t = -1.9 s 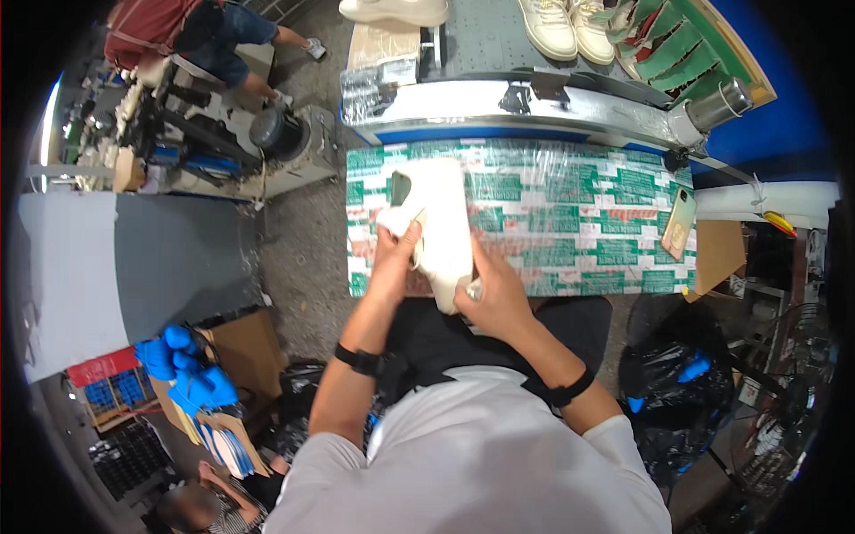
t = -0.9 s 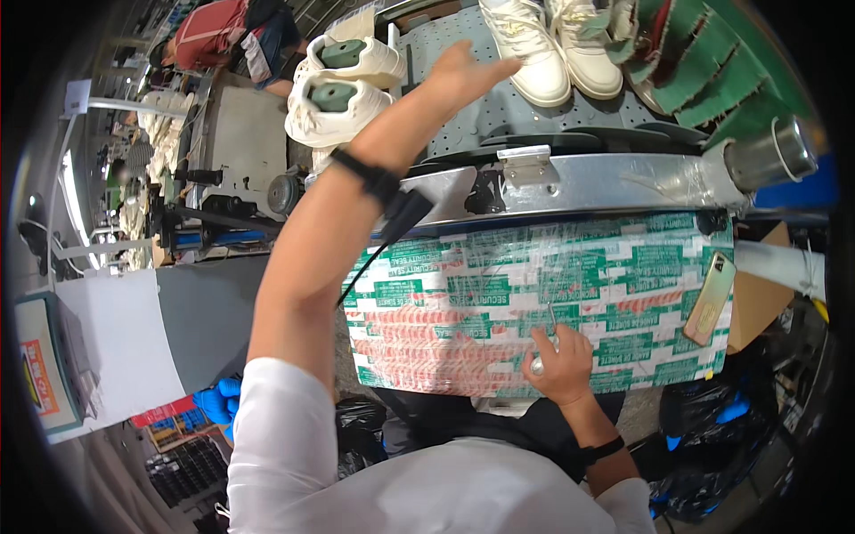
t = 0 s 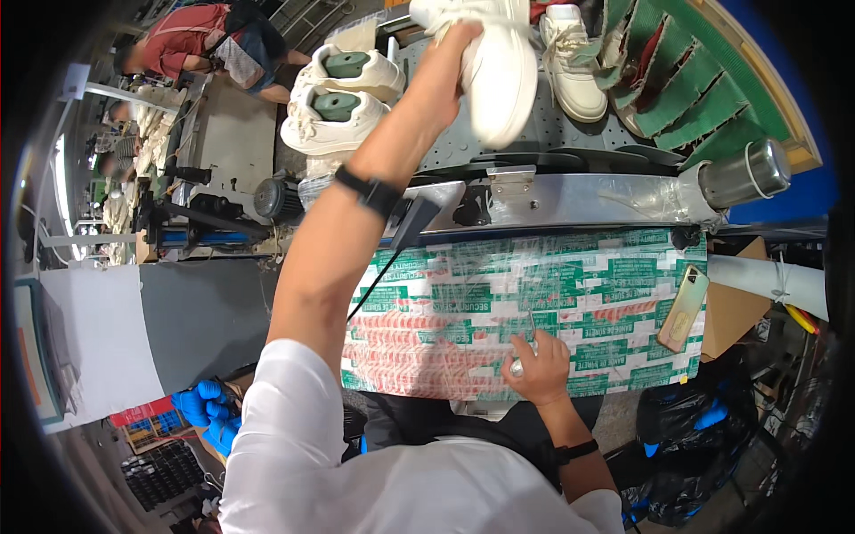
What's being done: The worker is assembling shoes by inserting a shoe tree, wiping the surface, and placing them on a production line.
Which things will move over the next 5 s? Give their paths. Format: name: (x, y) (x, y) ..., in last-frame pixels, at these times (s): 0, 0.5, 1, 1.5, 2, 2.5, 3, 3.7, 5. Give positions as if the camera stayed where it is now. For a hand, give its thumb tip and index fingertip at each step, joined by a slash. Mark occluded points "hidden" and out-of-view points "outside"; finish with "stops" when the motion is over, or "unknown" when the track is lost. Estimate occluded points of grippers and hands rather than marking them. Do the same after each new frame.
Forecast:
white sneaker with green last: (492, 64) (426, 336) (437, 349) (419, 352) (437, 351) (430, 360) (428, 377) (425, 356) (422, 346)
white-handled lace hook tool: (518, 363) (523, 347) (514, 388) (444, 396) (404, 429) (481, 402) (485, 427) (465, 407) (431, 410)
left hand: (477, 27)/(489, 29) (440, 344)/(407, 314) (433, 346)/(422, 342) (328, 298)/(309, 279) (430, 321)/(417, 306) (432, 327)/(410, 321) (433, 357)/(417, 355) (422, 329)/(400, 322) (426, 326)/(407, 320)
right hand: (515, 356)/(517, 338) (514, 343)/(525, 312) (508, 375)/(512, 345) (438, 396)/(425, 358) (392, 440)/(385, 404) (476, 399)/(471, 358) (476, 427)/(481, 387) (457, 404)/(452, 364) (426, 408)/(417, 370)

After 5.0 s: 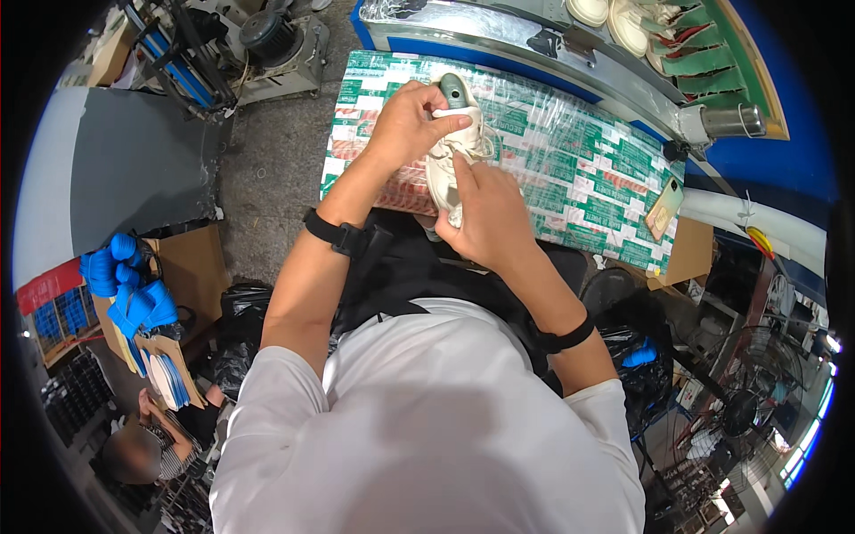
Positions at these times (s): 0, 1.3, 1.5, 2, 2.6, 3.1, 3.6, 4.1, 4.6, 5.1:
white sneaker with green last: (454, 144) outside outside outside stops
white sneaker with green last: (588, 11) (588, 11) (588, 11) outside outside (460, 157) (473, 160) (475, 138) (466, 163) (469, 160)
white-handled lace hook tool: (456, 214) (547, 186) (541, 193) (536, 194) (537, 190) (545, 179) (481, 228) (451, 200) (488, 216) (494, 231)
left hand: (464, 125)/(440, 118) (398, 19)/outside outside outside outside (454, 172)/(430, 151) (484, 74)/(495, 58) (477, 119)/(475, 98) (482, 132)/(459, 112) (468, 133)/(446, 129)
right hand: (445, 215)/(457, 157) (539, 179)/(557, 155) (535, 186)/(551, 163) (532, 188)/(545, 168) (532, 184)/(546, 164) (538, 171)/(552, 153) (465, 223)/(496, 167) (420, 221)/(438, 162) (477, 214)/(500, 158) (482, 232)/(503, 181)

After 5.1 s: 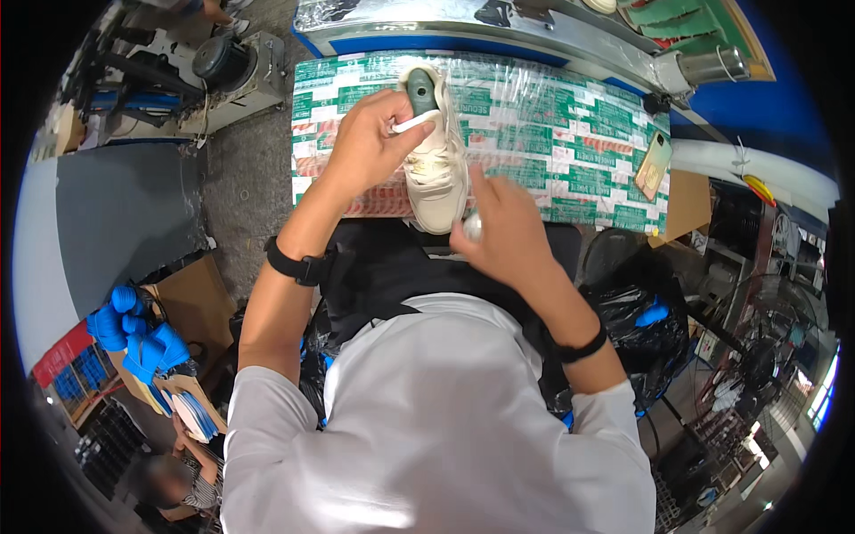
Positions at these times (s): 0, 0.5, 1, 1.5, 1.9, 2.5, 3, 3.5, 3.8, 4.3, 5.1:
white sneaker with green last: (434, 155) (431, 157) (431, 154) (434, 144) (428, 149) (358, 115) outside outside outside outside hidden
white sneaker with green last: outside outside outside outside outside outside outside outside outside (426, 143) (440, 152)
white-handled lace hook tool: (473, 224) (496, 252) (471, 249) (426, 220) (480, 218) (482, 186) (516, 184) (507, 185) (509, 181) (515, 168) (476, 214)
left hand: (428, 127)/(404, 128) (432, 116)/(412, 117) (435, 114)/(415, 115) (443, 117)/(417, 115) (413, 116)/(396, 119) (372, 100)/(342, 74) outside outside outside (442, 167)/(403, 125) (379, 95)/(384, 100)
right hand: (462, 227)/(474, 170) (475, 261)/(487, 197) (454, 248)/(467, 182) (414, 222)/(424, 162) (453, 226)/(466, 162) (467, 189)/(481, 142) (508, 176)/(522, 150) (502, 178)/(512, 154) (505, 176)/(515, 154) (508, 163)/(519, 143) (452, 224)/(473, 158)

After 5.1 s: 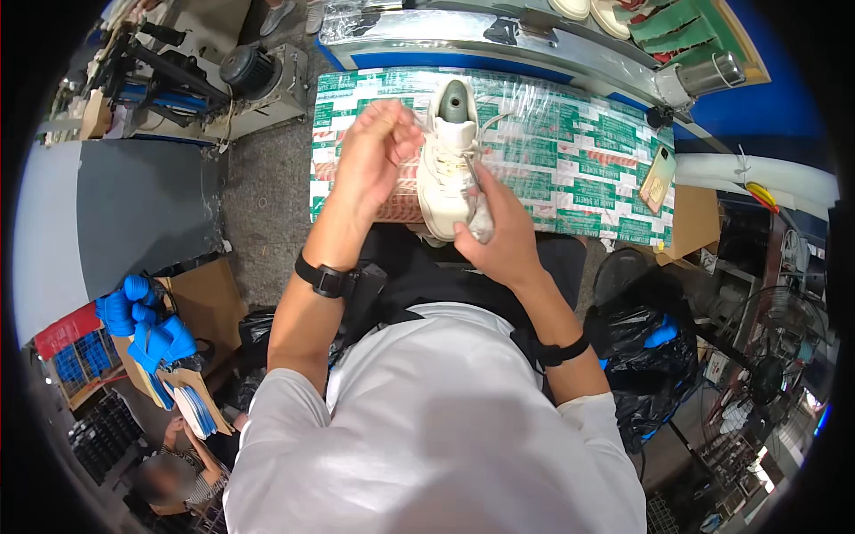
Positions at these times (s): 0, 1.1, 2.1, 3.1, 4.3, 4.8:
white sneaker with green last: (449, 160) (449, 165) (449, 156) (424, 146) outside outside
white sneaker with green last: (570, 8) (570, 8) (570, 8) (570, 8) (570, 8) outside
white-handled lace hook tool: (481, 219) (476, 213) (445, 228) (457, 212) (524, 185) (521, 183)
left hand: (393, 104)/(398, 109) (468, 131)/(446, 121) (464, 135)/(439, 124) (373, 125)/(376, 118) outside outside
right hand: (458, 228)/(479, 165) (463, 215)/(482, 157) (432, 230)/(446, 169) (444, 213)/(452, 183) (518, 180)/(530, 157) (515, 180)/(527, 157)

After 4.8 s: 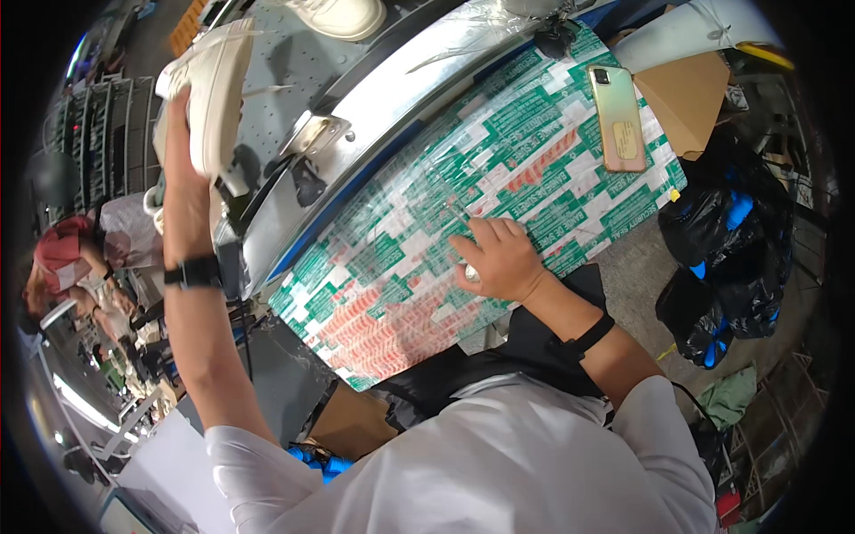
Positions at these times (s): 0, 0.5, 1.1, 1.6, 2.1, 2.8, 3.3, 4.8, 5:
white sneaker with green last: (210, 93) (374, 315) (376, 342) (362, 336) (368, 339) (377, 349) (374, 347) (361, 359) (354, 349)
white-handled lace hook tool: (472, 270) (472, 251) (438, 361) (405, 359) (410, 373) (460, 372) (495, 376) (445, 360) (426, 350)
left hand: (192, 90)/(225, 80) (389, 317)/(350, 315) (342, 331)/(344, 317) (368, 298)/(344, 269) (371, 301)/(348, 271) (366, 296)/(353, 303) (355, 302)/(351, 319) (343, 312)/(342, 315) (337, 335)/(333, 313)
right hand: (465, 266)/(456, 240) (462, 248)/(455, 223) (426, 361)/(394, 325) (398, 374)/(375, 330) (401, 391)/(377, 355) (449, 369)/(416, 339) (484, 381)/(459, 343) (432, 371)/(403, 333) (417, 357)/(394, 316)

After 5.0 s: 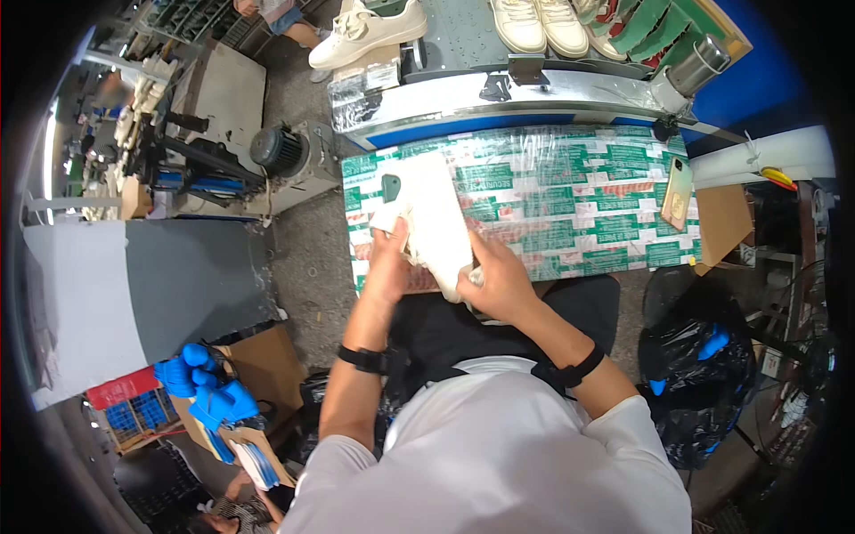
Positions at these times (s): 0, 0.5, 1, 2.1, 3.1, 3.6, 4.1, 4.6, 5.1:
white sneaker with green last: (427, 224) (383, 86) (378, 35) outside hidden hidden hidden hidden hidden
white sneaker with green last: (518, 24) (518, 24) (518, 24) outside (484, 220) (480, 216) (483, 224) stops
white-handled lace hook tool: (476, 275) (548, 230) (545, 244) (536, 242) (551, 251) (494, 264) (510, 267) (544, 309) (516, 301)
left hand: (400, 215)/(395, 205) (387, 113)/(357, 69) (374, 49)/(360, 12) outside (456, 217)/(446, 206) (482, 186)/(473, 178) (499, 185)/(471, 182) (474, 182)/(458, 186) (493, 183)/(468, 184)
right hand: (462, 278)/(470, 228) (538, 228)/(550, 193) (538, 238)/(544, 212) (532, 237)/(538, 214) (527, 255)/(551, 206) (470, 275)/(478, 219) (494, 267)/(511, 210) (526, 313)/(537, 257) (503, 303)/(513, 246)

